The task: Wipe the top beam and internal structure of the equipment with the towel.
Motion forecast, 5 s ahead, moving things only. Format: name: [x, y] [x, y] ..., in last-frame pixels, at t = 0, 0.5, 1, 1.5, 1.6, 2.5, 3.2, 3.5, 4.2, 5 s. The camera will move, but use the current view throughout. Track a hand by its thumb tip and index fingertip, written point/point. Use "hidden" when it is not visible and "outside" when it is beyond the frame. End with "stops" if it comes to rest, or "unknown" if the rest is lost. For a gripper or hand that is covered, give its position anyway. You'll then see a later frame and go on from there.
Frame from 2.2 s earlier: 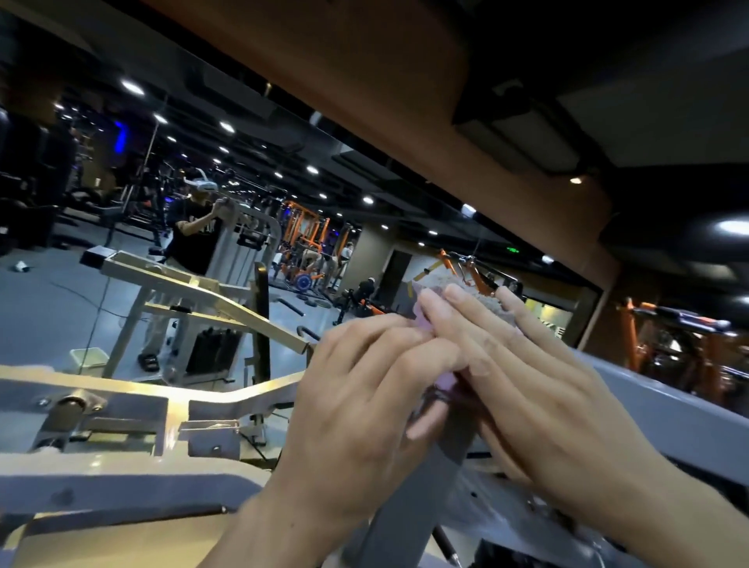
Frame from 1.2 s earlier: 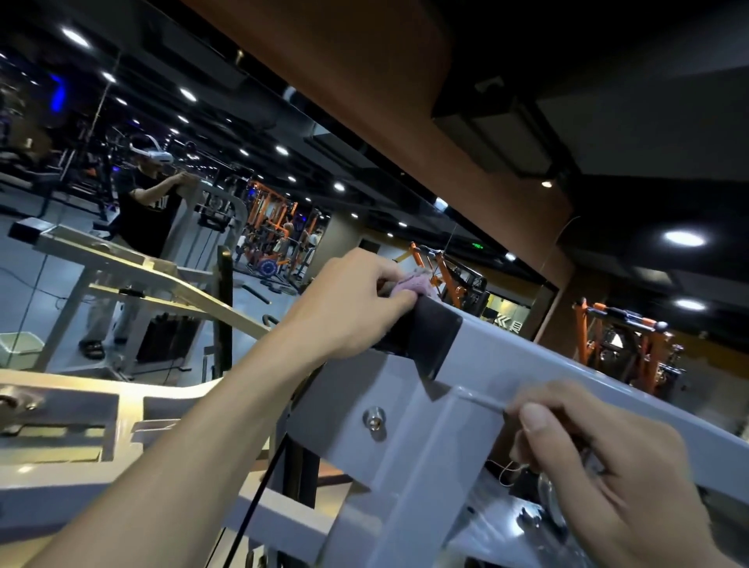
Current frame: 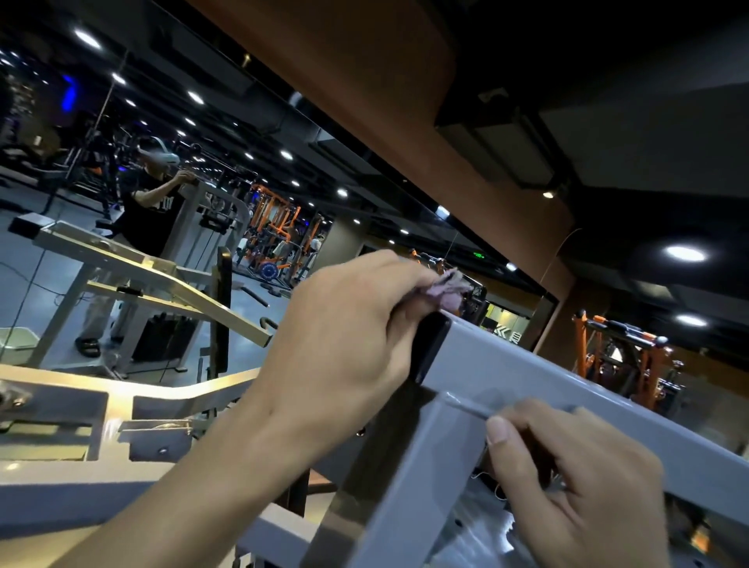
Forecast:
small purple towel: [442, 292] [376, 293] [405, 316] [434, 399] [424, 381] [464, 321] [441, 278] [444, 292] [497, 314] [509, 336]
left hand: [438, 295]/[448, 291] [380, 277]/[381, 288] [399, 337]/[406, 324] [426, 416]/[429, 399] [420, 387]/[418, 367] [436, 320]/[464, 306] [458, 273]/[457, 273] [457, 289]/[453, 297] [496, 310]/[486, 321] [472, 328]/[499, 312]
right hand: [500, 418]/[487, 451] [497, 427]/[498, 460] [490, 434]/[492, 470] [490, 437]/[490, 465] [489, 444]/[492, 470] [479, 441]/[500, 478] [509, 429]/[500, 468] [517, 448]/[516, 471] [589, 429]/[568, 474] [525, 297]/[505, 295]

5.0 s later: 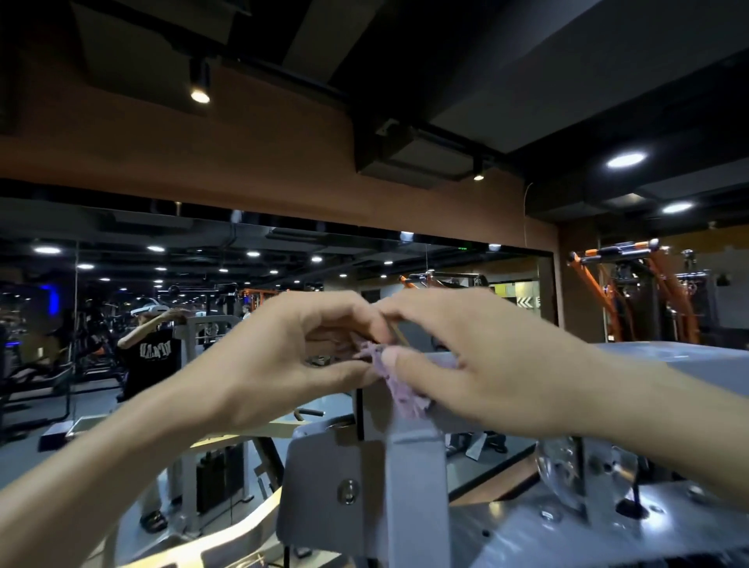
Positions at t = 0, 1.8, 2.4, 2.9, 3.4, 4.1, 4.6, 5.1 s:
small purple towel: [396, 375] [460, 377] hidden hidden hidden hidden hidden hidden
left hand: [371, 380]/[384, 358] [378, 424]/[364, 340] unknown
right hand: [384, 344]/[379, 344] [427, 379]/[428, 355] unknown

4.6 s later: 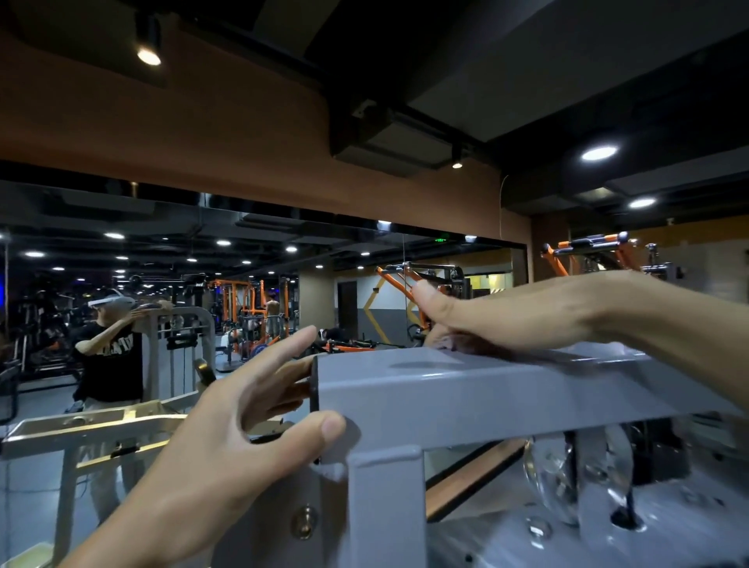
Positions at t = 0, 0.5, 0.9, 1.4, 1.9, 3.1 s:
small purple towel: hidden hidden [457, 382] [436, 380] [638, 353] [601, 341]

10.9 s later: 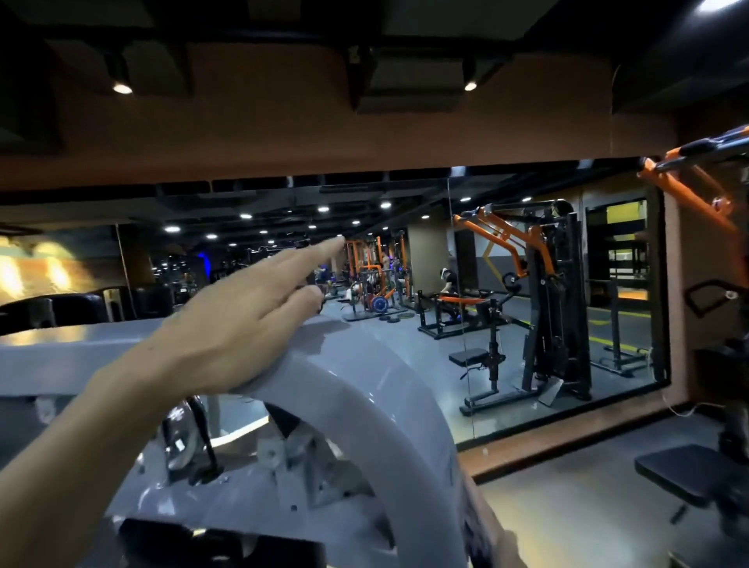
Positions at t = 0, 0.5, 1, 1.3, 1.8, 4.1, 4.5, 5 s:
small purple towel: hidden [432, 417] [407, 400] [450, 516] [360, 403] hidden outside outside
left hand: [319, 284]/[352, 226] [315, 290]/[330, 237] [291, 283]/[303, 238] [269, 304]/[299, 242] [248, 472]/[289, 422] unknown

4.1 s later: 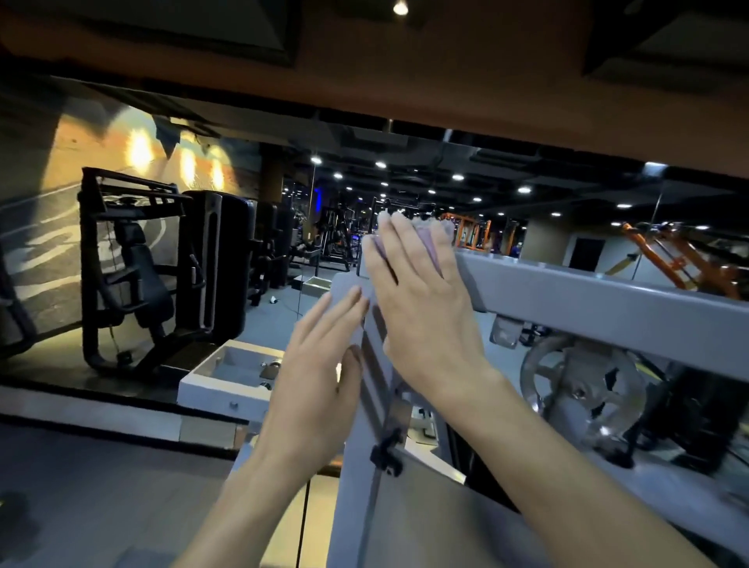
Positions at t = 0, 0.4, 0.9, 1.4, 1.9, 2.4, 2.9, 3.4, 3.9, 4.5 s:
small purple towel: hidden [407, 379] [491, 523] outside outside outside outside outside outside outside

